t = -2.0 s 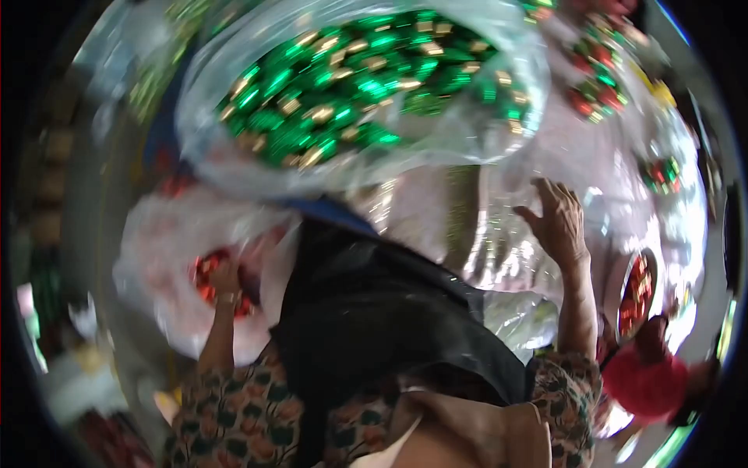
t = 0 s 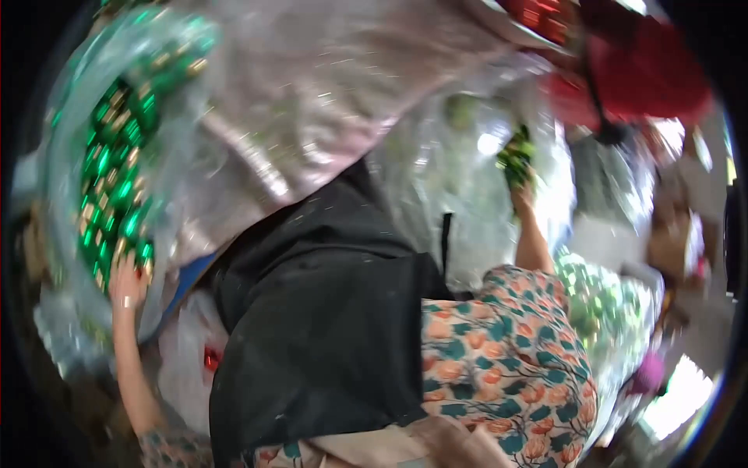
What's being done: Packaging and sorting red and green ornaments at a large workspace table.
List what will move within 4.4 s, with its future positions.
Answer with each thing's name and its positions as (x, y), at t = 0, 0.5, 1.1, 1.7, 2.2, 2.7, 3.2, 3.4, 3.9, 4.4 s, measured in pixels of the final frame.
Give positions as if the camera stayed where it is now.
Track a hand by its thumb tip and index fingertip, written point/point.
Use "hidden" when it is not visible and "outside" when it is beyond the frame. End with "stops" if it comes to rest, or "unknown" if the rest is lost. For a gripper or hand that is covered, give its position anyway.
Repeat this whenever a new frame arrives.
clear plastic tub: hidden (245, 165) (238, 142) (237, 161) (233, 166) (231, 169) (212, 177) (203, 175) (194, 208) (194, 208)
red bulb ornament: hidden hidden (73, 253) (160, 216) (172, 216) (189, 187) (191, 221) stops
green glitter bulb ornament: hidden hidden (84, 230) (207, 196) stops
lime glitter bulb ornament: hidden hidden (185, 150) (190, 186) stops
plastic bag of lime ornaments: (473, 175) (473, 175) (473, 175) (473, 175) (473, 175) (473, 175) (473, 175) (473, 175) (473, 175) (495, 175)
left hand: (141, 270)/(129, 247) (137, 276)/(138, 274) (87, 238)/(68, 224) (165, 229)/(157, 219) (178, 232)/(170, 230) (180, 227)/(176, 223) (176, 226)/(174, 220) (166, 227)/(163, 222) (135, 264)/(122, 251) (172, 227)/(166, 221)
right hand: (510, 179)/(517, 174) (520, 185)/(529, 172) (181, 166)/(156, 140) (205, 179)/(190, 170) (188, 193)/(187, 191) (220, 201)/(210, 203) (199, 180)/(207, 165) (164, 204)/(166, 191) (512, 166)/(507, 166) (535, 234)/(527, 228)

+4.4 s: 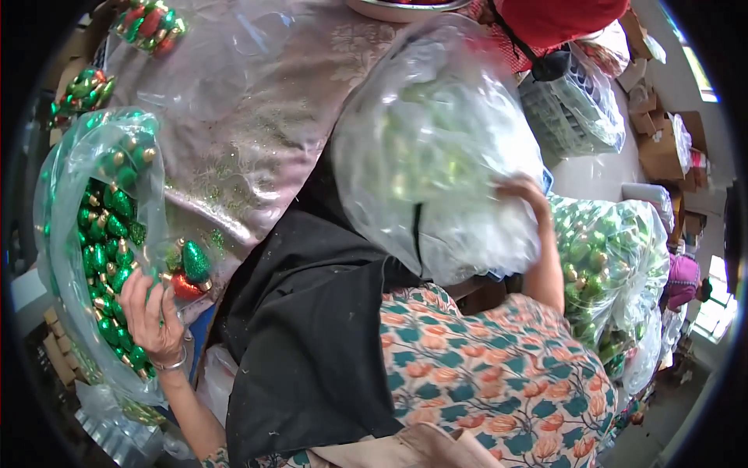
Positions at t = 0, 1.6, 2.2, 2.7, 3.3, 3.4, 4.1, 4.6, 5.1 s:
plastic bag of lime ornaments: (438, 152) (350, 202) stops
lime glitter bulb ornament: hidden (412, 63) (260, 130) (123, 253) (198, 249) (198, 248) (189, 223) (164, 249) (171, 232)
green glitter bulb ornament: hidden hidden hidden (115, 263) (200, 268) (201, 268) (194, 244) (143, 257) (172, 262)
red glitter bulb ornament: hidden hidden hidden (237, 422) (182, 262) (179, 253) (174, 240) (165, 244) hidden
left hand: (163, 288)/(156, 284) (258, 404)/(260, 404) (289, 371)/(277, 378) (238, 418)/(231, 419) (175, 263)/(171, 253) (172, 251)/(169, 239) (168, 240)/(154, 193) (167, 248)/(150, 216) (167, 227)/(162, 222)
right hand: (505, 194)/(496, 190) (402, 20)/(382, 30) (141, 264)/(130, 252) (128, 284)/(104, 246) (216, 265)/(186, 267) (212, 260)/(185, 268) (206, 233)/(181, 250) (145, 270)/(136, 242) (168, 277)/(169, 255)

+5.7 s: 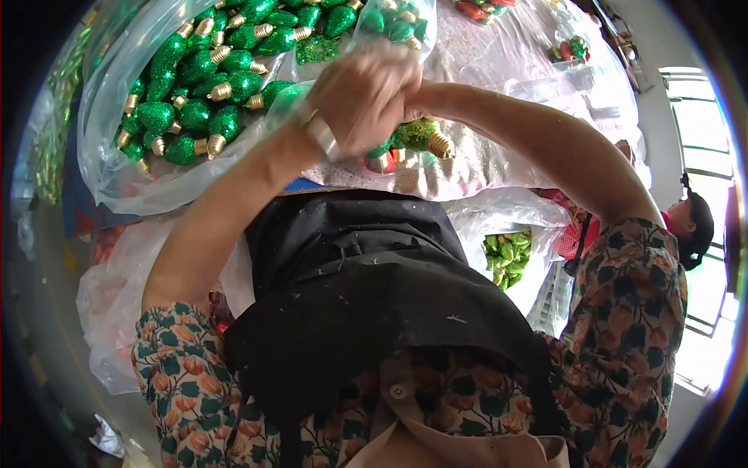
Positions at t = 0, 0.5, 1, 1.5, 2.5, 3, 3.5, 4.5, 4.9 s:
clear plastic tub: (383, 143) (385, 140) (378, 139) (383, 139) (369, 114) (369, 114) (369, 114) (379, 126) (384, 134)
lime glitter bulb ornament: (420, 135) (402, 97) (398, 139) (392, 126) stops
green glitter bulb ornament: (379, 145) (376, 136) (372, 135) (367, 134) (349, 100) (349, 100) (349, 100) hidden hidden
lime glitter bulb ornament: hidden hidden hidden hidden (505, 139) (493, 138) (471, 135) (450, 118) (456, 123)
green glitter bulb ornament: hidden hidden hidden hidden hidden (334, 16) (443, 75) (400, 62) (396, 68)
red glitter bulb ornament: hidden hidden hidden hidden hidden hidden hidden (374, 109) (381, 131)
left hand: (386, 98)/(393, 71) (367, 173)/(368, 142) (360, 159)/(365, 134) (362, 162)/(380, 130) (160, 268)/(163, 272) (227, 297)/(219, 290) (190, 288)/(187, 289) (375, 129)/(382, 93) (379, 159)/(393, 122)
right hand: (362, 127)/(367, 113) (371, 42)/(373, 59) (381, 120)/(370, 108) (386, 148)/(371, 126) (494, 125)/(493, 121) (340, 26)/(329, 10) (461, 90)/(438, 73) (412, 81)/(415, 50) (405, 89)/(408, 60)

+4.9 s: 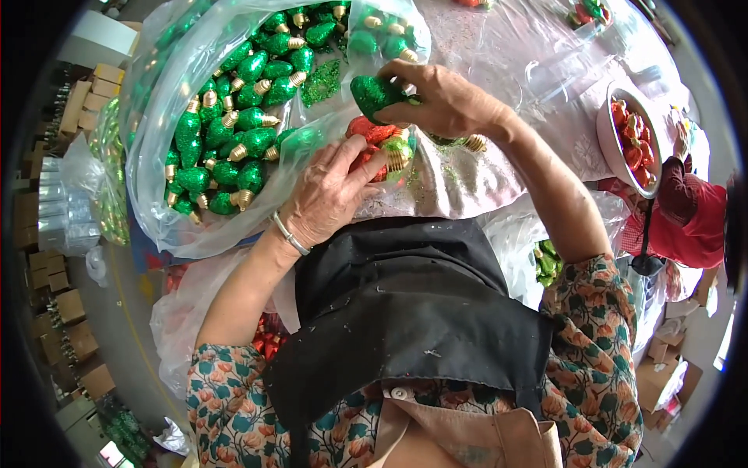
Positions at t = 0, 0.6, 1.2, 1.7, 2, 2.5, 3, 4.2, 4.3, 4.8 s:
lime glitter bulb ornament: (450, 137) (457, 125) (438, 113) (418, 101) (405, 94) (356, 113) (357, 129) (366, 132) (363, 127) (362, 123)
green glitter bulb ornament: (375, 96) (366, 107) (396, 116) (379, 121) (400, 123) stops
left hand: (378, 191)/(382, 153) (379, 190)/(380, 149) (376, 188)/(378, 149) (377, 187)/(379, 146) (378, 186)/(376, 150) (372, 193)/(365, 167) (372, 183)/(363, 155) (366, 183)/(357, 156) (374, 181)/(363, 154) (382, 188)/(366, 137)
right hand: (381, 118)/(385, 83) (377, 125)/(375, 93) (399, 138)/(408, 105) (396, 137)/(410, 128) (362, 48)/(370, 64) (354, 57)/(358, 73) (355, 132)/(339, 115) (370, 143)/(352, 115) (366, 145)/(352, 122) (373, 137)/(367, 115)

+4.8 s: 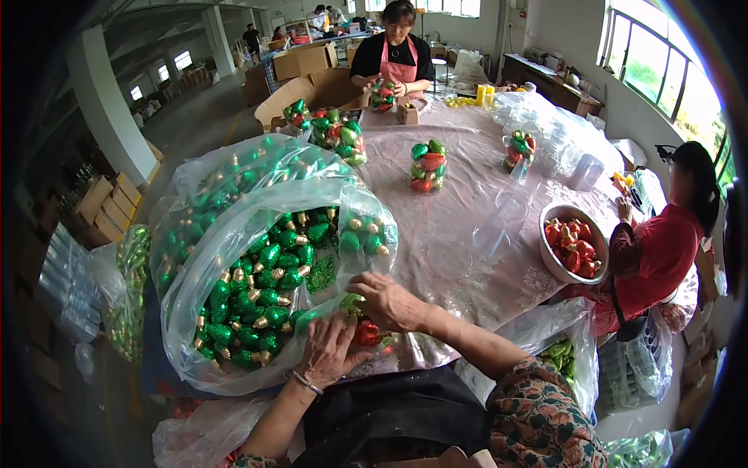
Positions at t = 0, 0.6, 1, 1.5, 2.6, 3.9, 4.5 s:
clear plastic tub: (370, 342) (380, 328) (363, 337) (352, 311) (430, 163) stops
lime glitter bulb ornament: (352, 305) (350, 297) (350, 297) (343, 259) hidden hidden hidden
green glitter bulb ornament: (377, 304) (377, 304) (377, 304) (373, 271) hidden hidden hidden
red glitter bulb ornament: (367, 333) (370, 325) (359, 332) (343, 299) hidden hidden hidden
left hand: (368, 349)/(354, 316) (368, 336)/(367, 318) (374, 348)/(362, 324) (328, 366)/(313, 344) outside (232, 466)/(230, 459) (274, 305)/(277, 291)
right hand: (359, 315)/(354, 301) (387, 344)/(382, 330) (378, 342)/(372, 336) (376, 303)/(374, 297) (429, 204)/(437, 185) (338, 341)/(332, 331) (551, 346)/(556, 348)

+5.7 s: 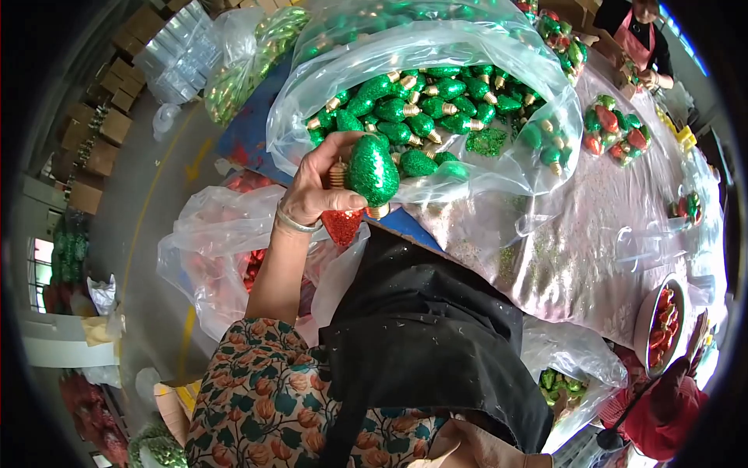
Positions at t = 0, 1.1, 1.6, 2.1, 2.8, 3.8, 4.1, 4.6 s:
clear plastic tub: (508, 222) (518, 223) (509, 208) (503, 221) (498, 231) (501, 239) (485, 213) (500, 221)
red glitter bulb ornament: (344, 222) (523, 161) (502, 193) (496, 210) (487, 231) stops
green glitter bulb ornament: (372, 171) (509, 90) (537, 132) (496, 235) (510, 253) stops
lime glitter bulb ornament: hidden (532, 207) (505, 213) stops
left hand: (360, 203)/(369, 135) (538, 127)/(491, 68) (539, 161)/(535, 110) (494, 231)/(499, 203) (469, 232)/(464, 224) (482, 228)/(478, 220) (448, 198)/(442, 197) (465, 201)/(471, 172)
right hand: (562, 364)/(574, 365) (526, 222)/(556, 189) (517, 211)/(525, 194) (502, 254)/(507, 239) (493, 240)/(487, 231) (474, 238)/(471, 213) (568, 254)/(565, 234) (539, 382)/(548, 375)

